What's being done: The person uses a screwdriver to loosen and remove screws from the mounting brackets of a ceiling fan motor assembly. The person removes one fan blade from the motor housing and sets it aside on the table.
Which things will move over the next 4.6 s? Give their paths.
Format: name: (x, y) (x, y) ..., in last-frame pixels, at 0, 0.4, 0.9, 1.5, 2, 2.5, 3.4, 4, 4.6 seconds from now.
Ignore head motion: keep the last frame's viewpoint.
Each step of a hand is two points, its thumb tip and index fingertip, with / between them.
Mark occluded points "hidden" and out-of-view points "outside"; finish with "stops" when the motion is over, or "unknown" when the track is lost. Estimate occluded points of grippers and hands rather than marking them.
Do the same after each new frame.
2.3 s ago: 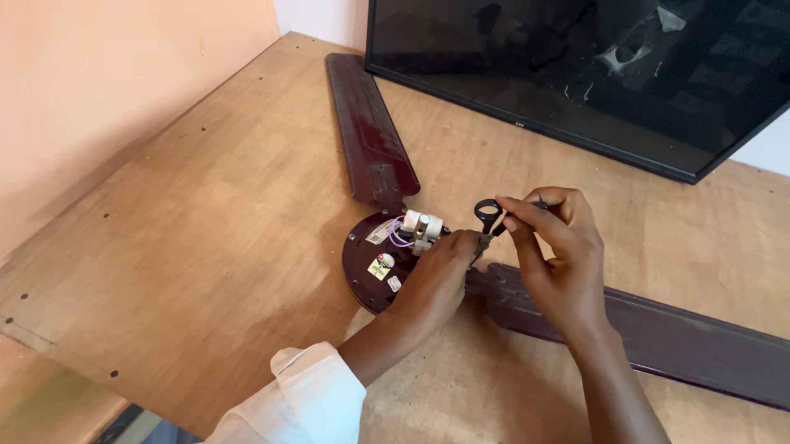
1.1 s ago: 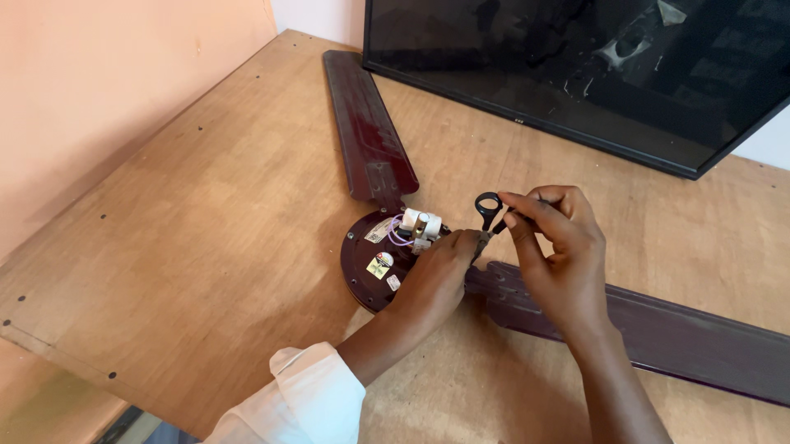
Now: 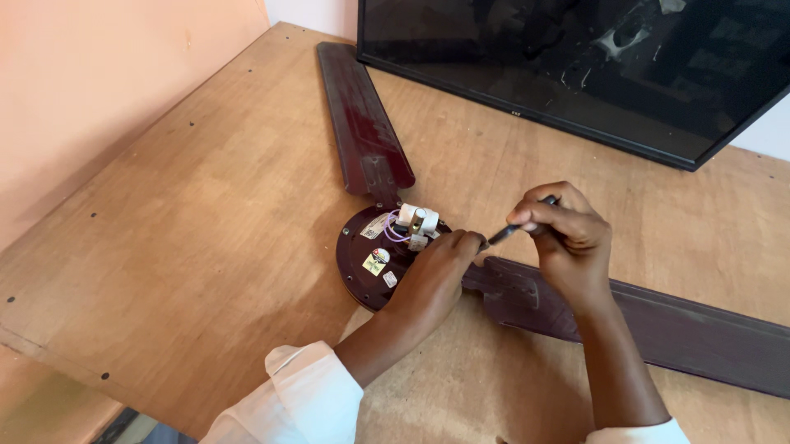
black-handled scissors: (500, 236) (491, 225) (499, 221) (496, 217) (497, 219) (495, 213) (494, 224) (495, 218) (499, 216)
left hand: (451, 268)/(473, 247) (451, 267)/(475, 239) (451, 265)/(477, 238) (451, 267)/(473, 240) (449, 269)/(473, 240) (450, 268)/(472, 232) (448, 268)/(475, 222) (450, 269)/(477, 226) (453, 268)/(475, 232)
right hand: (525, 219)/(512, 214) (520, 207)/(508, 198) (500, 206)/(516, 192) (517, 209)/(509, 179) (539, 201)/(515, 180) (518, 217)/(519, 183) (528, 204)/(520, 195) (514, 208)/(513, 183) (507, 220)/(515, 184)

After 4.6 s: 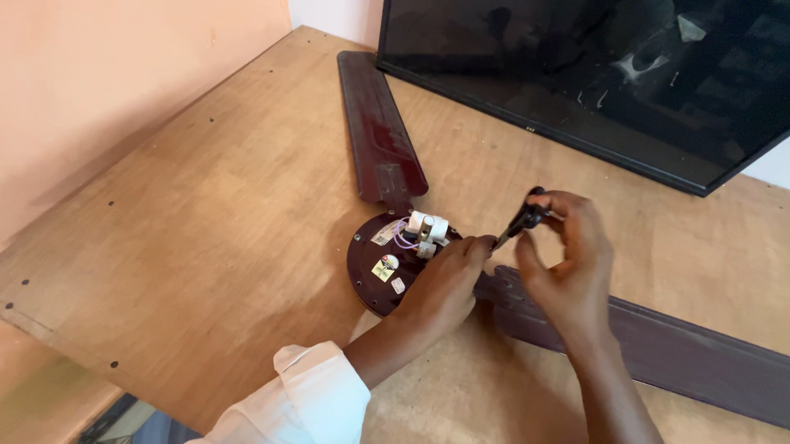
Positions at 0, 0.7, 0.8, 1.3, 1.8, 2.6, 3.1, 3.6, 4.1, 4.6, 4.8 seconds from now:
right hand: (522, 231)/(533, 196) (539, 214)/(540, 192) (543, 215)/(534, 195) (538, 218)/(530, 193) (540, 211)/(547, 189) (524, 219)/(537, 181) (545, 215)/(542, 187) (548, 220)/(532, 209) (530, 221)/(533, 196) (538, 221)/(534, 198) (529, 225)/(533, 201)

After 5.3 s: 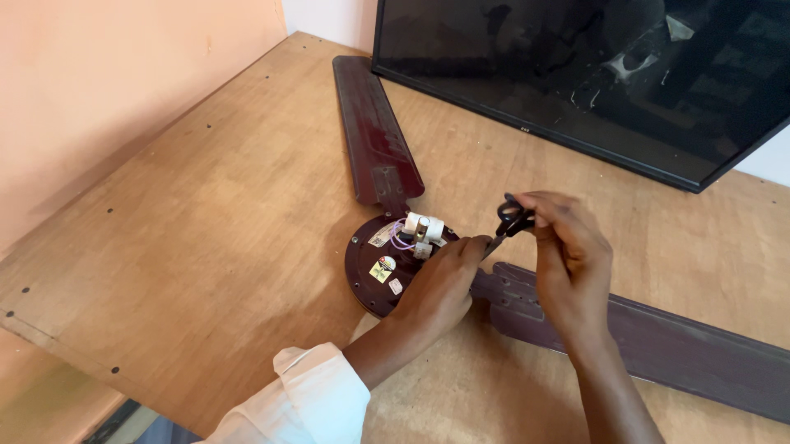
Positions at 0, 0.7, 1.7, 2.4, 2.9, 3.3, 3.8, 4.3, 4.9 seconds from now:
right hand: (536, 219)/(518, 200) (544, 224)/(533, 194) (521, 224)/(538, 184) (544, 217)/(529, 195) (507, 226)/(526, 192) (508, 225)/(521, 201) (520, 225)/(547, 179) (511, 225)/(517, 186) (513, 229)/(526, 194)

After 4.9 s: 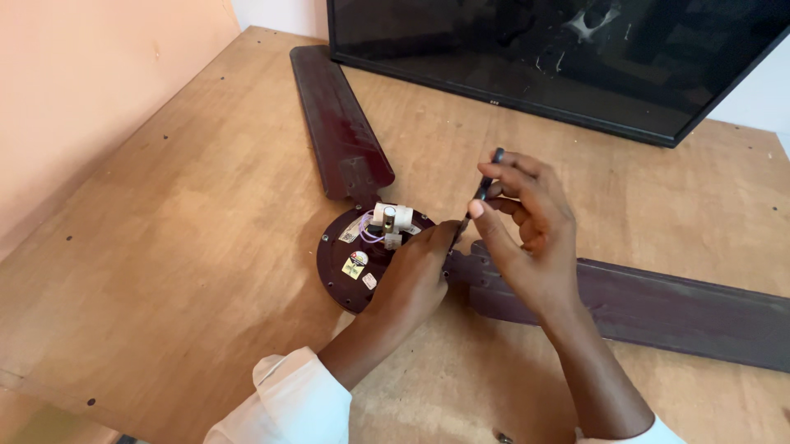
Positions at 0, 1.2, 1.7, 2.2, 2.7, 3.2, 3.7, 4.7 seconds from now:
black-handled scissors: (473, 208) (474, 215) (471, 216) (480, 207) (488, 217) (491, 220) (504, 219) (520, 216)
left hand: (435, 265)/(457, 225) (437, 269)/(457, 226) (436, 265)/(457, 227) (435, 266)/(457, 224) (435, 268)/(457, 230) (432, 266)/(459, 232) (434, 262)/(456, 237) (447, 264)/(462, 253)
right hand: (477, 209)/(485, 171) (482, 203)/(502, 162) (483, 201)/(480, 182) (500, 194)/(502, 177) (514, 191)/(501, 192) (525, 201)/(514, 210) (545, 203)/(533, 209) (555, 202)/(541, 207)

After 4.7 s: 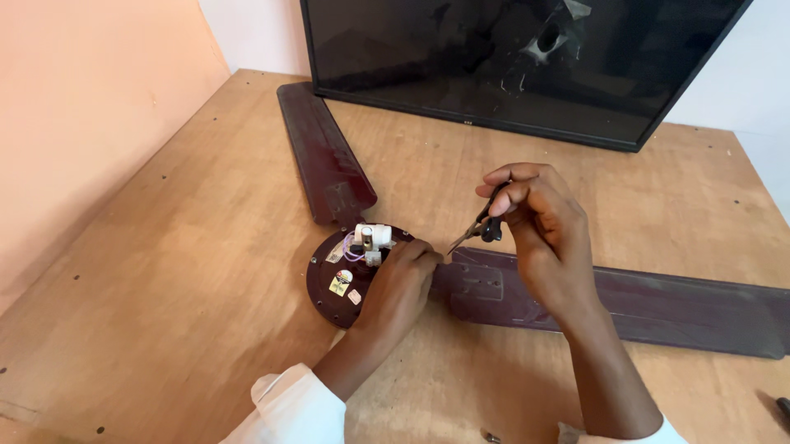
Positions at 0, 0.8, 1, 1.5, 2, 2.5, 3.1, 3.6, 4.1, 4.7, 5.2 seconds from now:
black-handled scissors: (481, 222) (517, 212) (525, 213) (536, 214) (602, 213) (626, 215) (606, 221) (569, 232) stops
maroon fan motor with attached blade: (363, 276) (363, 276) (363, 276) (363, 276) (363, 276) (363, 276) (363, 276) (368, 287) (344, 406) (312, 419) (316, 397)
maroon fan blade: (612, 303) (612, 303) (612, 303) (612, 303) (620, 305) (721, 318) (714, 343) stops
small metal screw: (446, 258) hidden hidden hidden (534, 438) stops
left hand: (426, 273)/(439, 261) (457, 308)/(472, 299) (495, 409)/(500, 416) (499, 432)/(510, 405) (450, 294)/(457, 276) (551, 324)/(551, 313) (487, 293)/(474, 243) (398, 265)/(365, 250) (370, 405)/(344, 344) outside/(295, 375) (370, 422)/(294, 366)
right hand: (512, 208)/(497, 213) (549, 187)/(547, 194) (557, 184)/(557, 193) (570, 188)/(568, 197) (690, 171)/(688, 183) (732, 161)/(727, 177) (698, 166)/(697, 184) (640, 178)/(633, 196) stops

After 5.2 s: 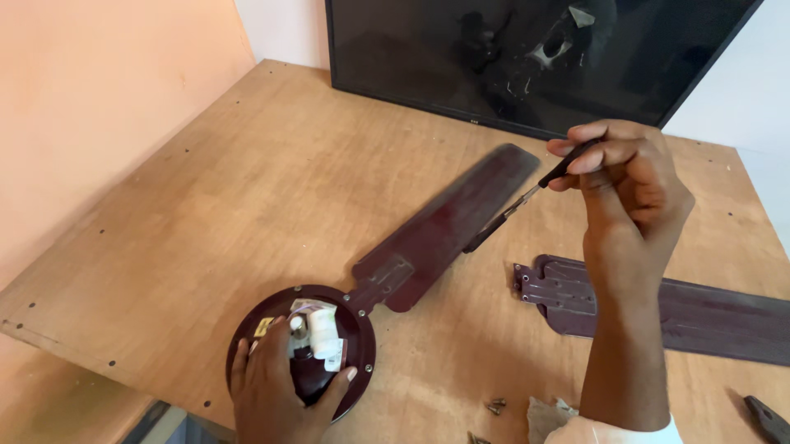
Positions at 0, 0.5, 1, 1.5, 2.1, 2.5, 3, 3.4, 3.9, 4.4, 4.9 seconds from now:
black-handled scissors: (525, 199) (522, 197) (496, 199) (474, 198) (478, 201) (481, 190) (464, 215) (459, 218) (464, 218) (454, 215) (454, 211)
maroon fan motor with attached blade: (301, 352) (334, 304) (372, 257) (396, 233) (393, 232) (389, 232) stops
left hand: (346, 372)/(282, 313) (359, 329)/(324, 264) (388, 283)/(374, 221) (410, 264)/(406, 199) (409, 254)/(399, 188) (428, 219)/(422, 207) (458, 197)/(454, 179) (444, 233)/(454, 221) (419, 220)/(435, 216) (437, 240)/(458, 224) (446, 239)/(451, 234)
right hand: (584, 153)/(577, 169) (577, 155)/(569, 168) (539, 159)/(533, 166) (514, 158)/(509, 160) (533, 154)/(534, 149) (551, 146)/(550, 139) (485, 193)/(486, 165) (477, 195)/(484, 181) (482, 202)/(491, 191) (474, 200)/(475, 184) (468, 195)/(465, 182)

